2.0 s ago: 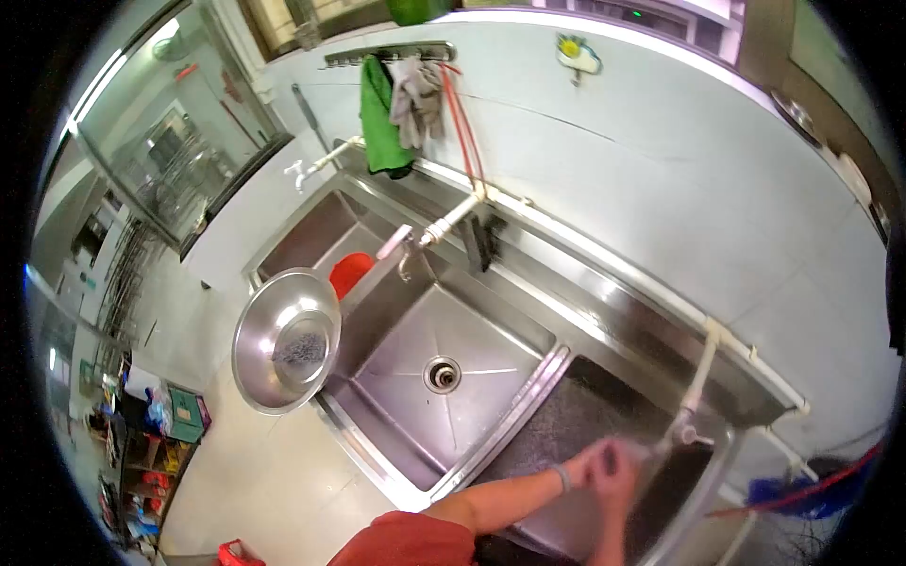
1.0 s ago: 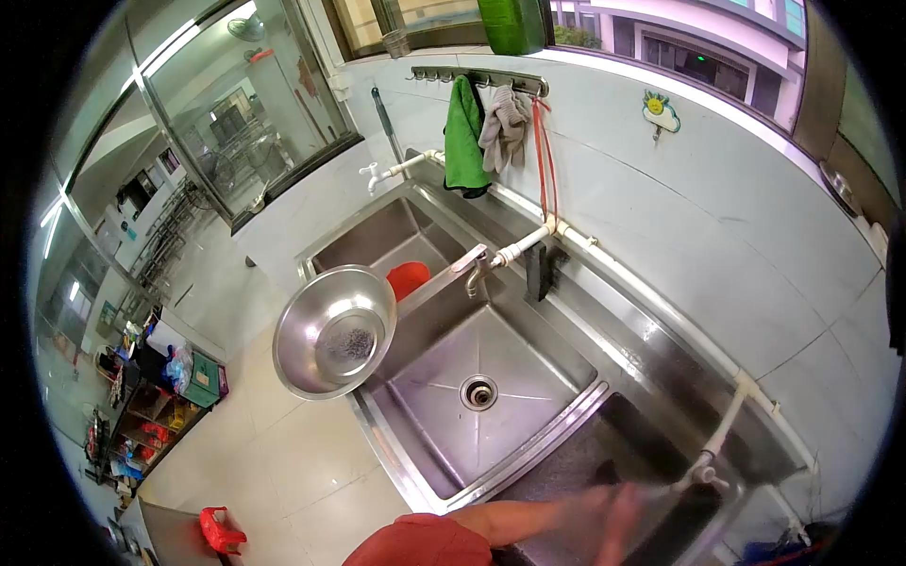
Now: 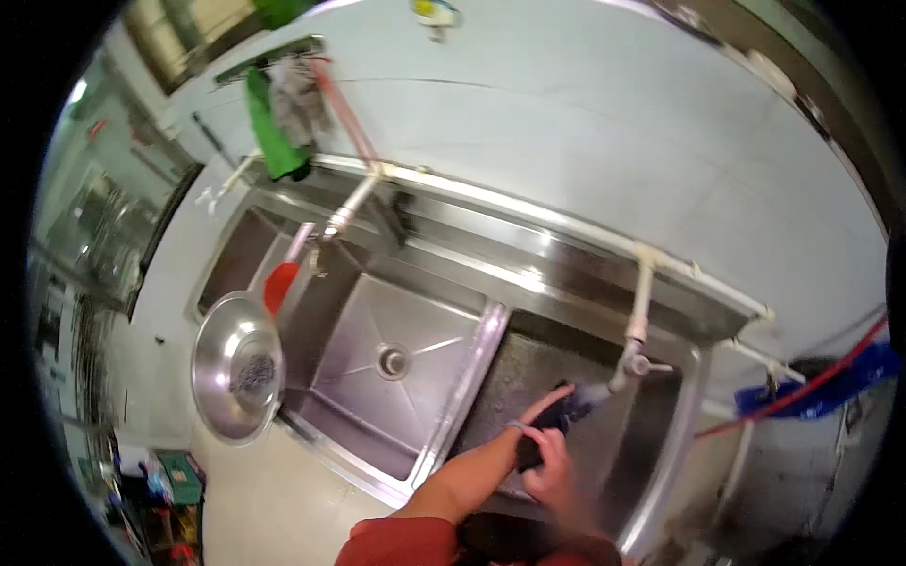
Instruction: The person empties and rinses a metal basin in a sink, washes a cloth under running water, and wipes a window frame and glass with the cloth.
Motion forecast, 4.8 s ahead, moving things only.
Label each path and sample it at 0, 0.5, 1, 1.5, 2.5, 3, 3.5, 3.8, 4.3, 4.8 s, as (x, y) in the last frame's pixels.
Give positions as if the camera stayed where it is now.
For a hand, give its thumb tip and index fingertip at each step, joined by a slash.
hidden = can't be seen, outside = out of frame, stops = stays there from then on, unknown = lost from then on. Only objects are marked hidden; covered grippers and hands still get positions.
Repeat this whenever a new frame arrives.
blue and dark grey cloth: (552, 424) (554, 400) (573, 389) (563, 418) (573, 423) (575, 423) (568, 444) (567, 458) (543, 463) (525, 458)
left hand: (565, 380)/(581, 391) (558, 363)/(574, 384) (552, 375)/(565, 389) (575, 385)/(582, 397) (568, 391)/(582, 400) (573, 412)/(576, 416) (556, 451)/(594, 442) (549, 460)/(588, 468) (558, 487)/(563, 472) (526, 488)/(513, 467)
right hand: (525, 464)/(527, 435) (527, 438)/(536, 418) (591, 393)/(592, 384) (540, 453)/(543, 435) (570, 466)/(565, 461) (590, 384)/(585, 379) (603, 438)/(575, 399) (605, 441)/(584, 414) (531, 455)/(541, 449) (513, 460)/(523, 450)

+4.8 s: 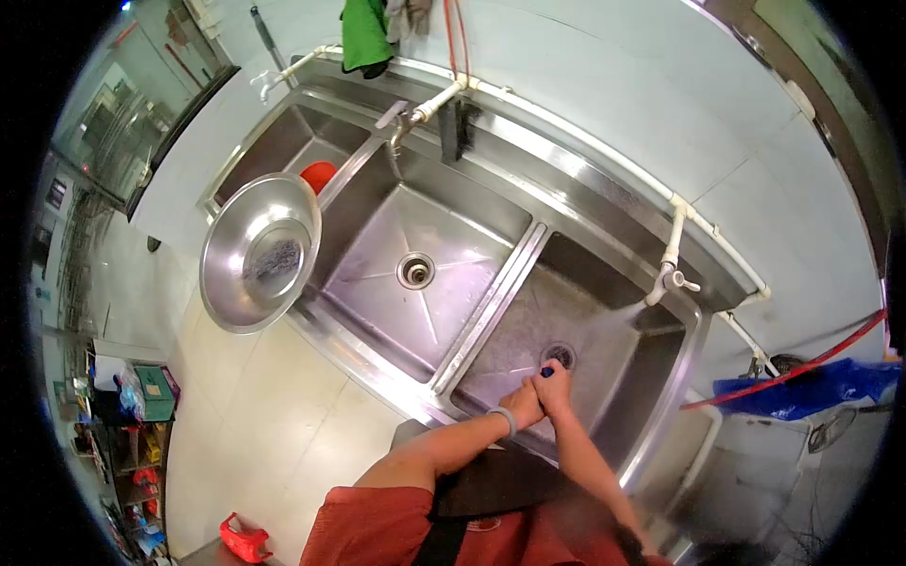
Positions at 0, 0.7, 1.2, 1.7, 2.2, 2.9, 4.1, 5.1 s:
blue and dark grey cloth: (546, 374) (417, 376) (355, 370) (266, 412) (123, 386) (85, 274) (138, 134) (199, 22)
white tap lever handle: (682, 283) (666, 287) (656, 301) (656, 301) hidden hidden hidden hidden
left hand: (547, 402)/(534, 382) (422, 403)/(427, 368) (365, 396)/(365, 370) (241, 418)/(248, 390) (123, 396)/(115, 382) (68, 280)/(67, 276) (130, 136)/(136, 134) (160, 107)/(166, 108)
right hand: (534, 375)/(543, 368) (676, 295)/(679, 298) (590, 339)/(602, 323) (303, 414)/(302, 406) (175, 403)/(171, 390) (100, 267)/(102, 273) (136, 135)/(138, 134) (198, 23)/(200, 17)

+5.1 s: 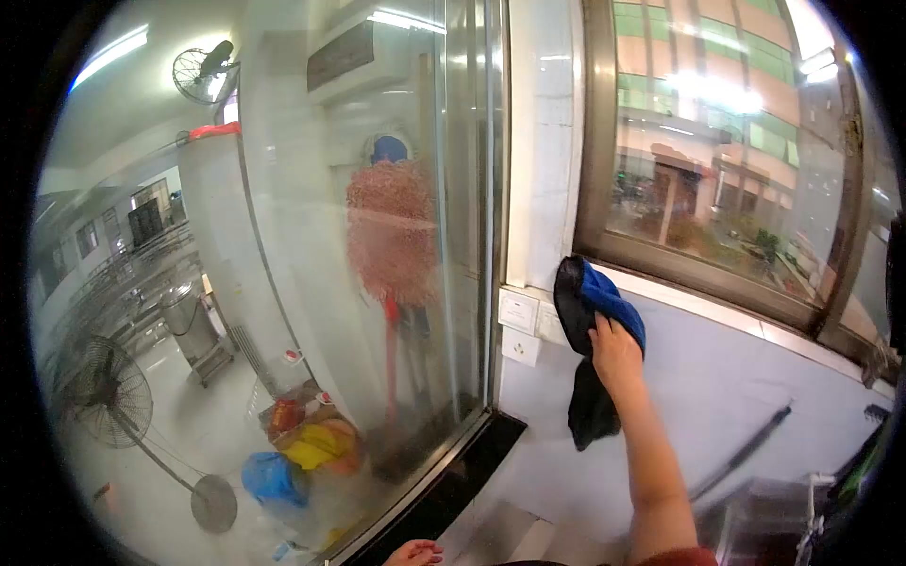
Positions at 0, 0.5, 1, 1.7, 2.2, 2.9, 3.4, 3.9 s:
blue and dark grey cloth: (595, 333) (575, 313) (555, 315) (563, 332) (709, 413) (728, 479) (725, 480) (702, 460)
left hand: (432, 552)/(438, 545) (458, 510)/(462, 506) (458, 528)/(464, 526) (465, 533)/(467, 529) (577, 411)/(574, 376) (606, 397)/(604, 358) (612, 396)/(611, 351) (615, 390)/(617, 347)
right hand: (593, 335)/(599, 319) (548, 310)/(543, 306) (525, 305)/(516, 294) (585, 315)/(587, 317) (746, 403)/(740, 389) (766, 476)/(764, 466) (750, 474)/(747, 464) (733, 463)/(729, 455)

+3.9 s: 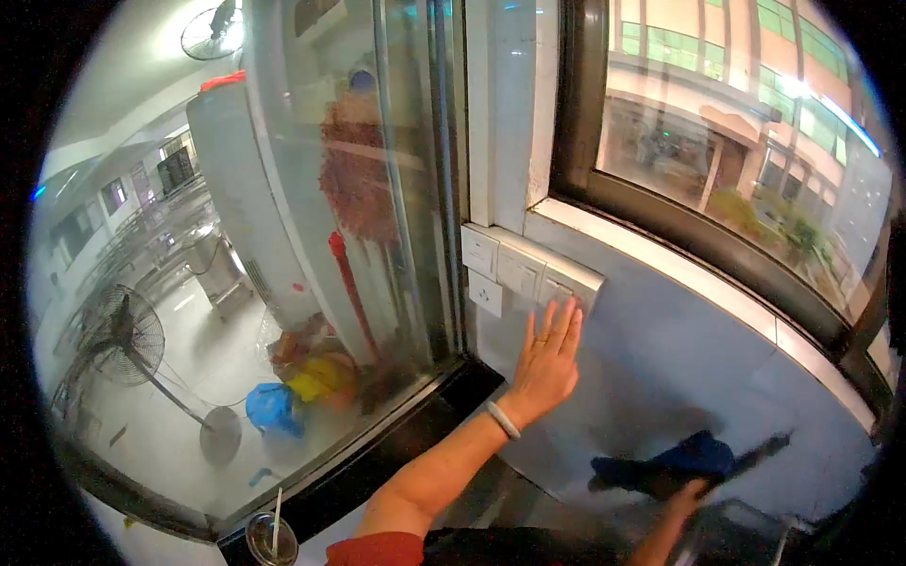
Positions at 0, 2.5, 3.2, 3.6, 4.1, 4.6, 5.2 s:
blue and dark grey cloth: (677, 466) hidden (557, 463) (672, 403) (664, 492) (657, 466) (596, 445)
left hand: (572, 363)/(576, 311) (551, 348)/(556, 310) (471, 424)/(472, 392) (464, 421)/(465, 380) (515, 339)/(517, 297) (513, 347)/(516, 297) (559, 495)/(570, 457)
right hand: (709, 481)/(709, 468) (517, 437)/(513, 415) (575, 444)/(571, 442) (718, 414)/(724, 380) (699, 470)/(687, 474) (700, 448)/(685, 452) (626, 427)/(614, 420)

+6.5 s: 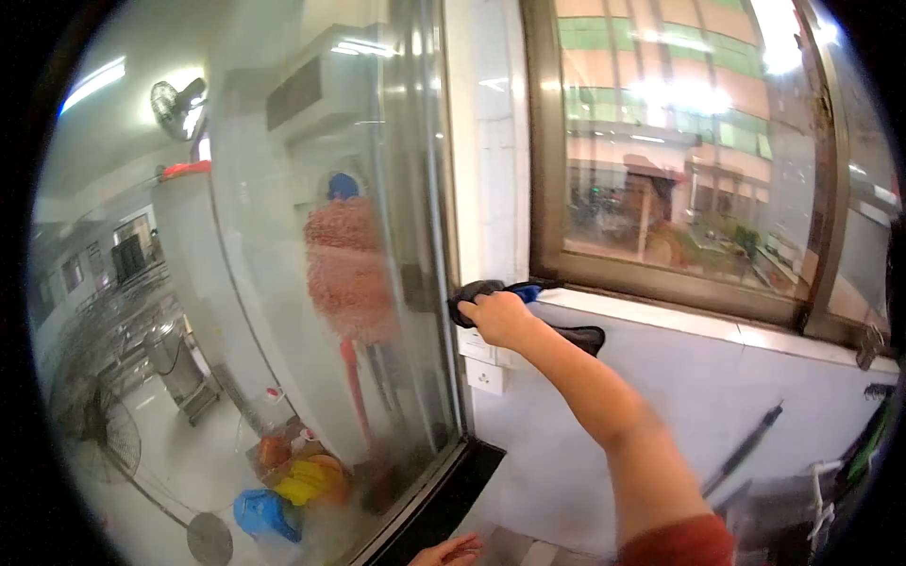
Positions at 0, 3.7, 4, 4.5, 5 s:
blue and dark grey cloth: (512, 303) (706, 482) (688, 514) (710, 503) (706, 504)
small metal strainer cup: (871, 350) (871, 350) (871, 350) (872, 339) (826, 324)
left hand: (472, 556)/(475, 535) (693, 491)/(698, 487) (680, 508)/(680, 498) (699, 503)/(693, 485) (695, 509)/(690, 489)
right hand: (483, 322)/(472, 310) (696, 520)/(699, 483) (835, 412)/(855, 391) (859, 346)/(885, 330) (812, 342)/(845, 314)

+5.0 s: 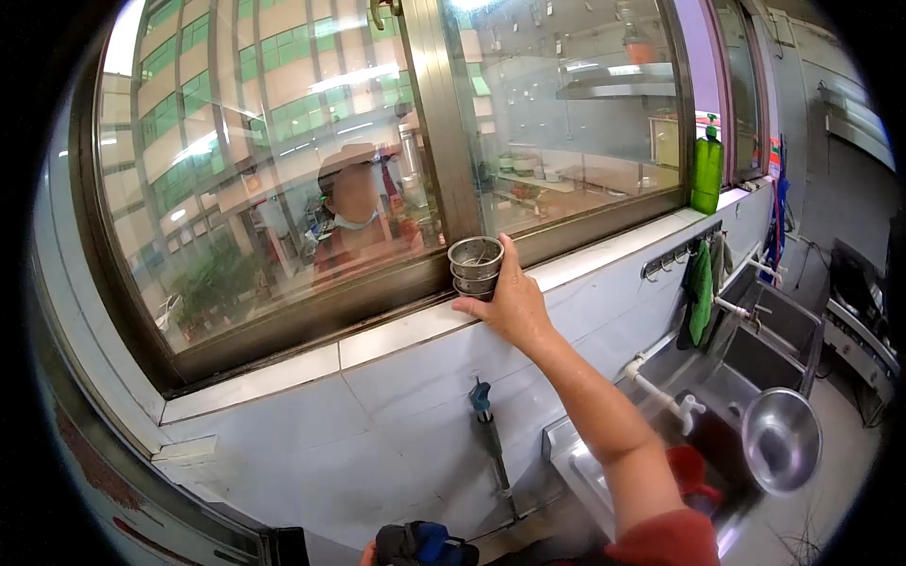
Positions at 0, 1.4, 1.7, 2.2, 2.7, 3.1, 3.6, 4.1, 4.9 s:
blue and dark grey cloth: (422, 546) (598, 238) (600, 240) (599, 247) (597, 244) (597, 243) (607, 244) (508, 195) (357, 251)
metal-framed sliding window pane: (573, 113) (573, 113) (573, 113) (573, 113) (573, 113) (573, 113) (573, 113) (539, 68) (433, 74)
left hand: outside/(395, 535) (176, 348)/(145, 357) (193, 337)/(160, 357) (172, 340)/(149, 362) (171, 348)/(151, 360) (165, 353)/(146, 360) (167, 356)/(145, 353) stops
right hand: (457, 307)/(512, 234) (607, 233)/(603, 208) (608, 235)/(604, 209) (605, 236)/(601, 210) (599, 236)/(601, 209) (598, 237)/(605, 212) (598, 220)/(589, 189) (479, 147)/(466, 139) (293, 202)/(305, 189)

